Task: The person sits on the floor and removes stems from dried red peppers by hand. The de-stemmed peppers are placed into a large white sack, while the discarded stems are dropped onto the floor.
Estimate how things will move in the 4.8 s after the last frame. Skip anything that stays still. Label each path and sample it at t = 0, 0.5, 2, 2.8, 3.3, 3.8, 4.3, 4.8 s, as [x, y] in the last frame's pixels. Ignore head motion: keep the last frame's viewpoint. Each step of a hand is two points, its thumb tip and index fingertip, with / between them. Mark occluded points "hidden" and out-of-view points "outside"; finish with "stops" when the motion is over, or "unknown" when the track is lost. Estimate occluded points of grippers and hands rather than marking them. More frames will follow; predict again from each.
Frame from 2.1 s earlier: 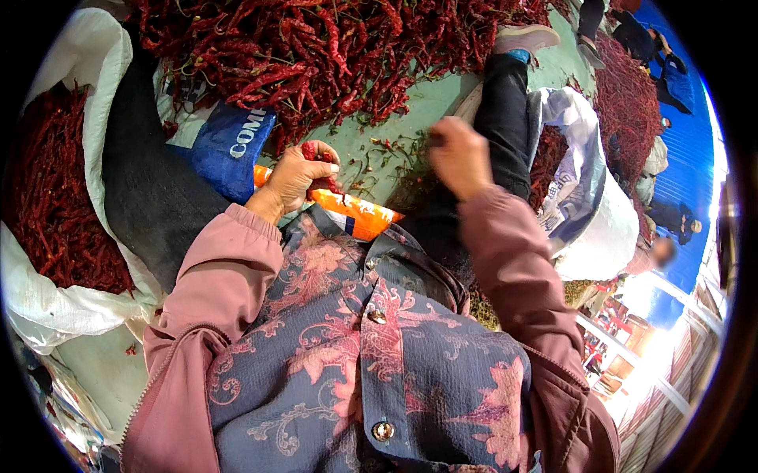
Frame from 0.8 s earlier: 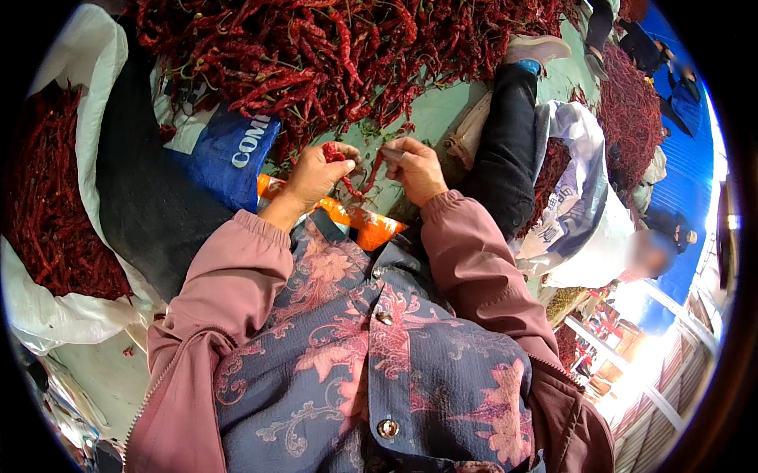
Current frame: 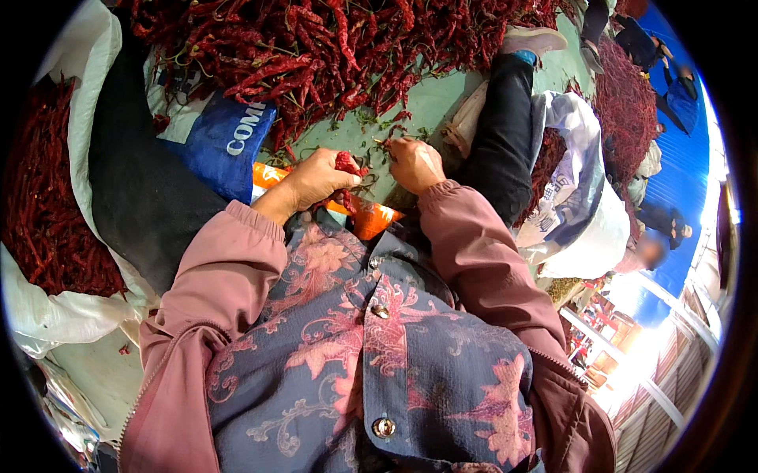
bunch of dried red peppers: [346, 171] [331, 154] [329, 147] [327, 146] [326, 143] [325, 142] [338, 158] [337, 153]
small metal stem cutter: hidden hidden [351, 146] [377, 138] [392, 134] [351, 155] [371, 144] hidden
left hand: [359, 181]/[357, 180] [347, 159]/[347, 151] [353, 151]/[349, 148] [347, 151]/[341, 148] [342, 143]/[342, 139] [344, 138]/[346, 135] [354, 168]/[356, 161] [357, 163]/[350, 157]
right hand: [397, 161]/[398, 153] [406, 128]/[409, 114] [359, 151]/[355, 138] [408, 104]/[417, 108] [396, 134]/[392, 125] [360, 157]/[354, 146] [376, 147]/[365, 142] [402, 129]/[395, 116]

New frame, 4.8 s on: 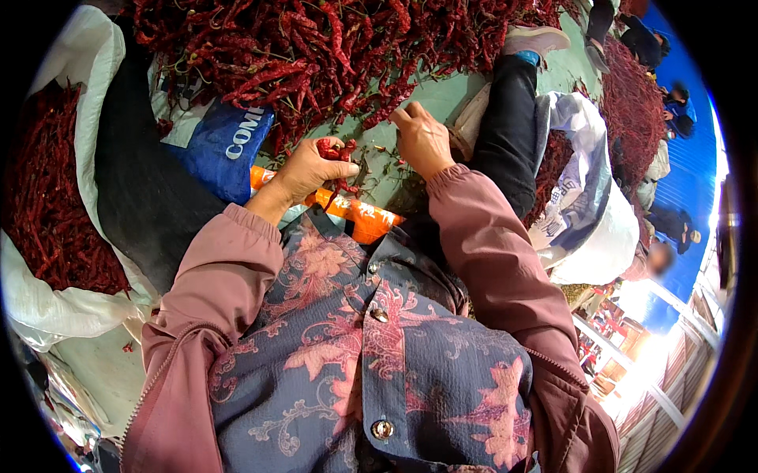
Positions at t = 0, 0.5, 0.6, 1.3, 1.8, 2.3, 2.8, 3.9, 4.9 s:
bunch of dried red peppers: [335, 158] [329, 149] [327, 150] [338, 164] [194, 139] hidden hidden hidden hidden
bunch of dried red peppers: hidden hidden hidden hidden hidden hidden [349, 196] [362, 142] [327, 181]
small metal stem cutter: hidden hidden hidden [369, 153] [369, 158] [369, 164] [370, 170] hidden hidden
left hand: [355, 168]/[349, 163] [343, 149]/[345, 138] [343, 153]/[346, 142] [354, 173]/[354, 168] [198, 124]/[199, 115] [116, 125]/[109, 97] [361, 183]/[360, 193] [353, 150]/[351, 143] [348, 163]/[351, 164]
right hand: [403, 134]/[396, 121] [375, 155]/[378, 145] [365, 167]/[366, 155] [374, 154]/[366, 153] [392, 108]/[383, 90] [429, 121]/[425, 110] [378, 173]/[374, 165] [355, 173]/[352, 175] [369, 151]/[369, 144]

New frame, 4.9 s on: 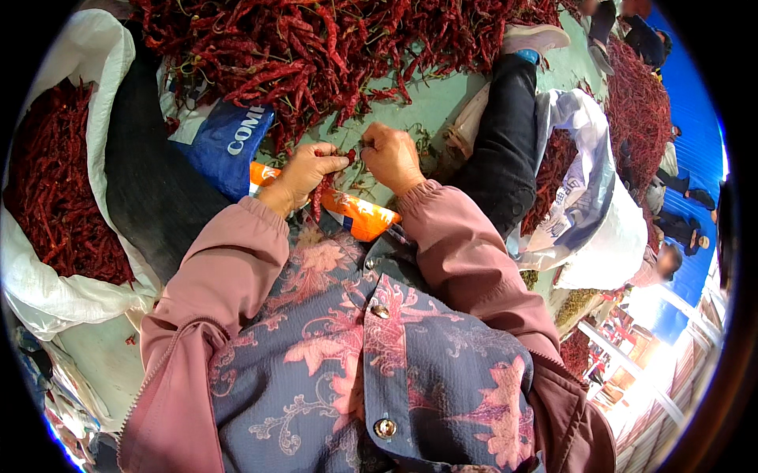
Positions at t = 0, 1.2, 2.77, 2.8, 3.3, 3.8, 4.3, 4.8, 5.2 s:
bunch of dried red peppers: [326, 177] [311, 141] [323, 150] [324, 150] [328, 150] [320, 135] [316, 141] [313, 148] [333, 135]
small metal stem cutter: hidden [355, 130] [355, 172] [356, 172] [357, 169] hidden hidden hidden [385, 119]
left hand: [347, 160]/[350, 161] [330, 134]/[326, 134] [332, 145]/[333, 140] [332, 146]/[333, 141] [338, 158]/[336, 153] [331, 138]/[333, 133] [335, 145]/[332, 143] [328, 151]/[328, 148] [346, 141]/[347, 136]
right hand: [369, 149]/[368, 142] [361, 130]/[358, 122] [352, 173]/[347, 169] [352, 173]/[347, 171] [362, 171]/[358, 163] [400, 154]/[398, 148] [375, 98]/[375, 97] [371, 93]/[368, 96] [393, 121]/[388, 122]

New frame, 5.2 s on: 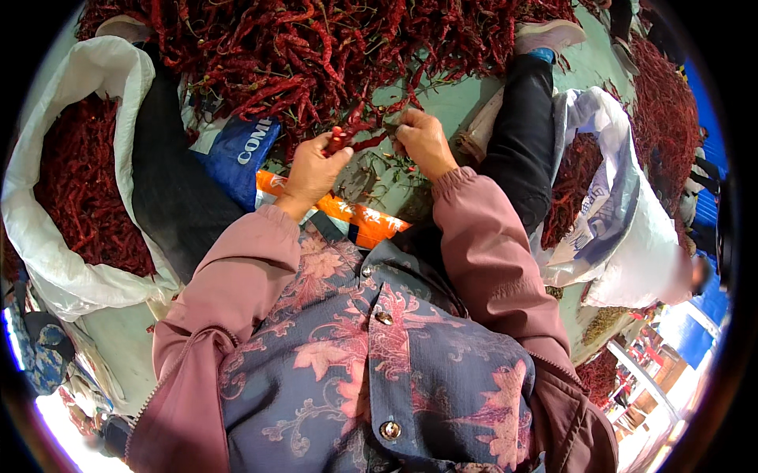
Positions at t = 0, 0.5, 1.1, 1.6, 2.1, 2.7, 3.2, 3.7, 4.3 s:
bunch of dried red peppers: [338, 144] [354, 174] [323, 155] [338, 163] [337, 166] [326, 160] [342, 165] [337, 171] [356, 175]
small metal stem cutter: [392, 128] hidden hidden [374, 149] hidden hidden hidden [373, 179] hidden
left hand: [350, 150]/[352, 145] [369, 180]/[368, 181] [338, 153]/[337, 151] [351, 162]/[353, 159] [354, 168]/[351, 171] [343, 157]/[341, 157] [358, 172]/[361, 167] [347, 172]/[348, 164] [366, 187]/[369, 180]
right hand: [399, 129]/[395, 130] [396, 148]/[398, 139] [401, 115]/[393, 102] [373, 147]/[365, 147] [402, 153]/[402, 144] [410, 132]/[403, 117] [373, 179]/[369, 168] [372, 174]/[368, 163] [384, 170]/[382, 165]

